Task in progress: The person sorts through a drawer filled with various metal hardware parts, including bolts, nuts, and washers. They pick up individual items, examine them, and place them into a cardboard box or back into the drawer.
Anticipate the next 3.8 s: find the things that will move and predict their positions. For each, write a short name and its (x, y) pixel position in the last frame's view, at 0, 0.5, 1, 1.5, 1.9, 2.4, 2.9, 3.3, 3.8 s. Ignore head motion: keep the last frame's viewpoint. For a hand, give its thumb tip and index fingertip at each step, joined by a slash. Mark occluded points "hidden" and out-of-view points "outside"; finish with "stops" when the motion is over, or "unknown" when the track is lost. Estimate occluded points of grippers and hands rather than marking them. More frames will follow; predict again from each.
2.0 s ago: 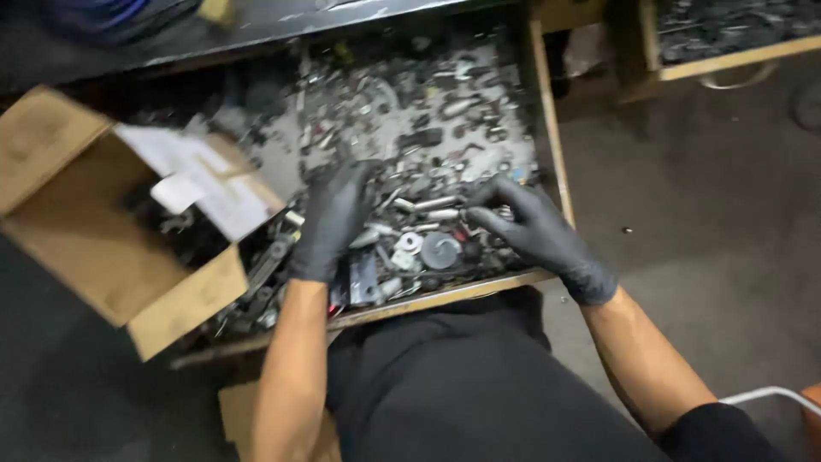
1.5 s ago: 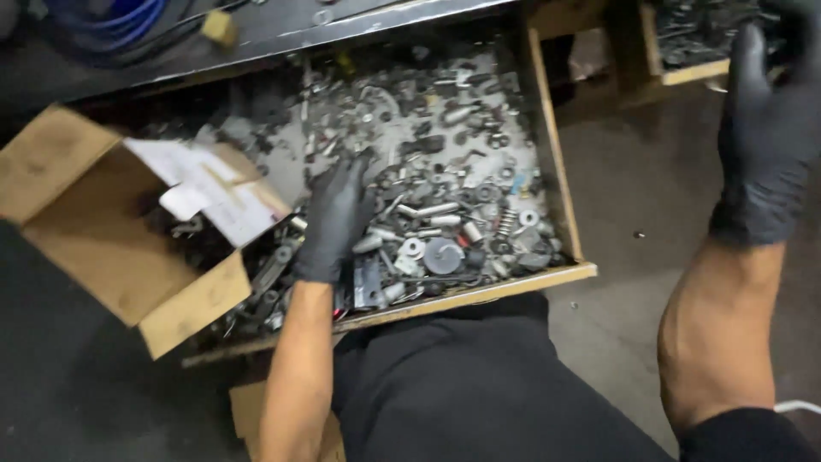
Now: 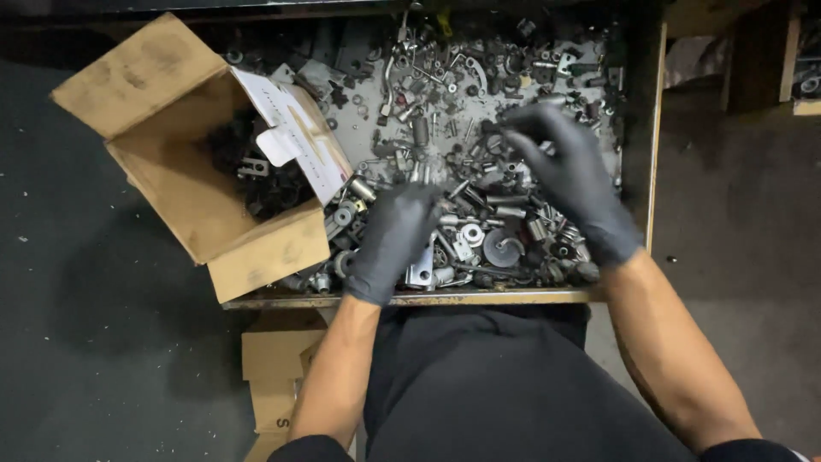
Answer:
black rubber bushing: hidden hidden hidden hidden hidden (514, 116) (538, 123) (522, 121) (423, 192)
left hand: (446, 212)/(445, 199) (448, 157)/(433, 131) (468, 222)/(447, 171) (442, 241)/(421, 228) (400, 162)/(408, 147) (404, 167)/(404, 155) (402, 165)/(403, 157) (404, 165)/(405, 156) (421, 159)/(423, 141)
right hand: (501, 141)/(500, 120) outside (580, 136)/(574, 113) (473, 162)/(471, 152) (520, 131)/(532, 118) (520, 107)/(519, 91) (565, 103)/(552, 106) (528, 136)/(536, 106) (421, 208)/(419, 184)

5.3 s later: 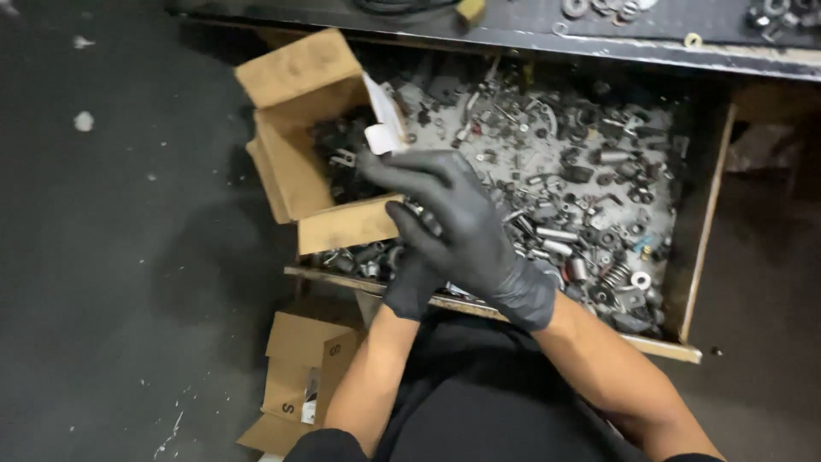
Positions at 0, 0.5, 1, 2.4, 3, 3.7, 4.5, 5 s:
short steel bolt: hidden (497, 213) (530, 225) hidden hidden hidden hidden hidden
left hand: (440, 187)/(460, 168) (495, 217)/(495, 172) (507, 204)/(511, 180) (528, 194)/(537, 175) (494, 170)/(499, 156) (494, 132)/(489, 128) (697, 205)/(698, 161) (692, 273)/(696, 206)
right hand: (389, 205)/(377, 171) (503, 230)/(499, 195) (534, 229)/(530, 216) (583, 197)/(565, 183) (574, 229)/(570, 199) (670, 207)/(665, 181) outside (695, 282)/(701, 269)

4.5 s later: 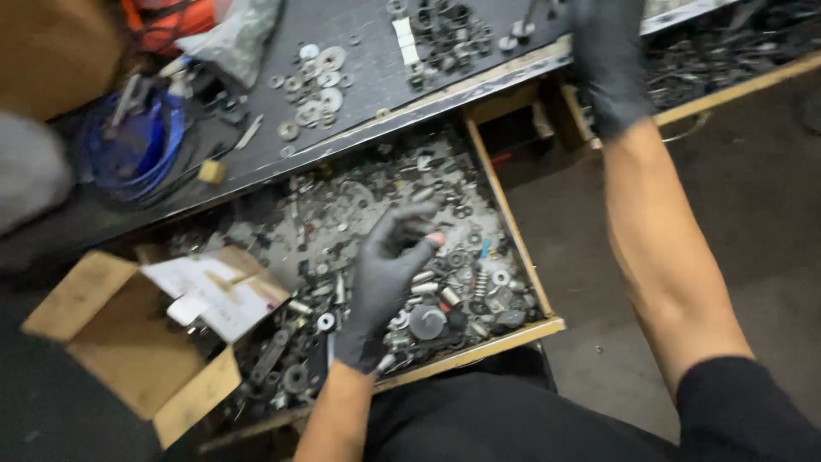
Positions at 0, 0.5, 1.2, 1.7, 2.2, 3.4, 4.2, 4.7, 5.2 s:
left hand: (446, 235)/(431, 201) (489, 280)/(472, 222) (438, 285)/(454, 271) (383, 281)/(378, 268) (338, 275)/(319, 265) (348, 271)/(338, 242) (323, 272)/(318, 258) (347, 273)/(350, 259) (430, 316)/(437, 260)
right hand: (577, 23)/(565, 10) (492, 287)/(490, 274) (654, 268)/(657, 245) (466, 272)/(450, 245) (378, 260)/(372, 245) (347, 256)/(349, 251) (357, 171)/(356, 175) (337, 277)/(326, 258) (518, 103)/(517, 90)

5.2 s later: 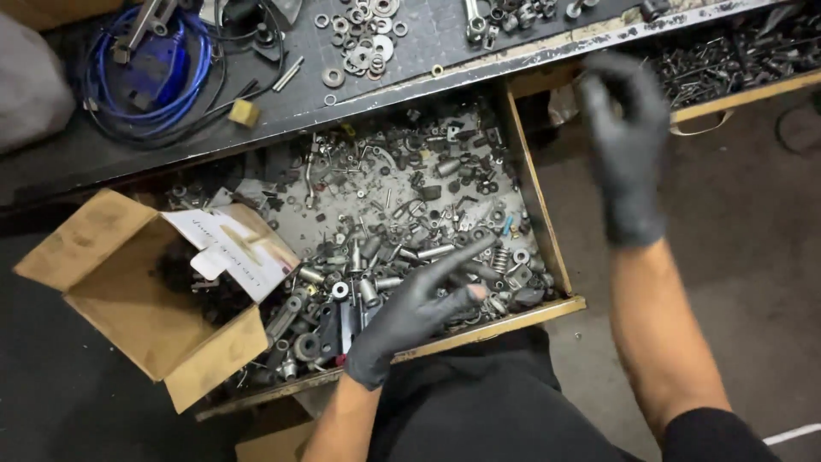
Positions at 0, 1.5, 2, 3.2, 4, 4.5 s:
left hand: (484, 292)/(487, 235) (379, 262)/(383, 233) (319, 186)/(318, 168) (349, 199)/(338, 192) (355, 294)/(352, 272) (344, 292)/(344, 273)
right hand: (584, 81)/(589, 66) (378, 231)/(370, 200) (416, 191)/(412, 183) (406, 215)/(407, 209) (401, 282)/(393, 259) (422, 247)/(409, 229)

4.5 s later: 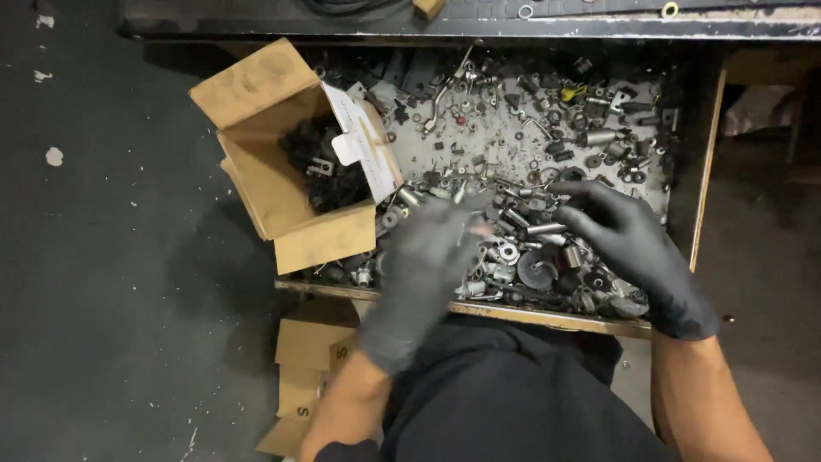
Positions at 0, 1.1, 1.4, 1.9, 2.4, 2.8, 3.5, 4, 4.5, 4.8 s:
bent silver metal pipe: (444, 91) (517, 258) (519, 280) stops
small silver fitting: hidden hidden hidden hidden hidden hidden hidden hidden (530, 215) (563, 244)
left hand: (470, 229)/(477, 209) (468, 283)/(480, 267) (477, 219)/(477, 208) (471, 150)/(469, 148) (439, 121)/(451, 98) (458, 107)/(491, 73) (453, 172)/(470, 124) (465, 164)/(468, 152) (529, 212)/(529, 200) (563, 254)/(564, 233)
right hand: (560, 214)/(550, 190) (605, 189)/(605, 160) (520, 263)/(521, 253) (537, 224)/(547, 215) (568, 148)/(534, 117) (557, 227)/(534, 188) (566, 281)/(554, 239) (572, 271)/(568, 249) (559, 241)/(557, 215) (561, 248)/(566, 229)

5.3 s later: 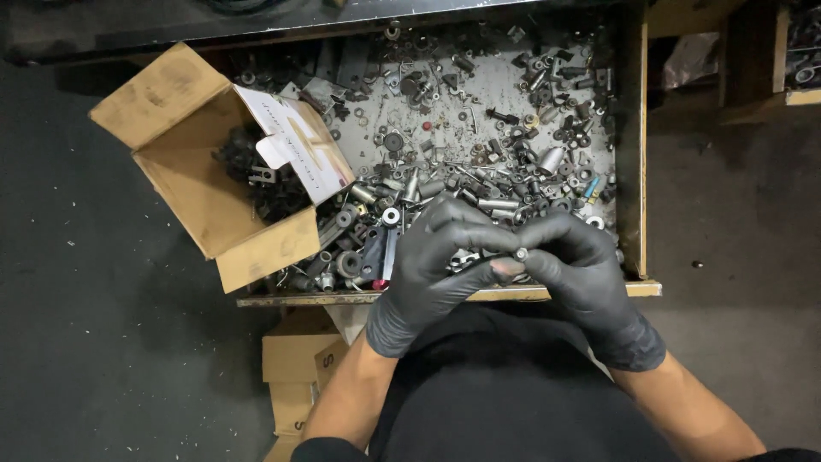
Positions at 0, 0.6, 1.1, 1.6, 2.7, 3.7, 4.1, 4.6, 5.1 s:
black plastic pin: (502, 115) (502, 115) (502, 115) (502, 115) (502, 115) (502, 115) (502, 115) (504, 87) (314, 142)
small silver fitting: (521, 254) (507, 257) hidden hidden (494, 233) (522, 207) hidden hidden hidden
left hand: (519, 267)/(514, 237) (505, 264)/(501, 244) (477, 245)/(459, 245) (475, 216)/(477, 204) (498, 236)/(492, 198) (464, 201)/(464, 189) (492, 184)/(479, 135) (492, 132)/(488, 120) (292, 170)/(265, 144)
right hand: (525, 255)/(521, 241) (521, 258)/(511, 244) (514, 230)/(501, 219) (518, 207)/(517, 166) (499, 240)/(504, 225) (541, 205)/(533, 197) (553, 192)/(545, 176) (558, 170)/(550, 155) (581, 164)/(571, 154)

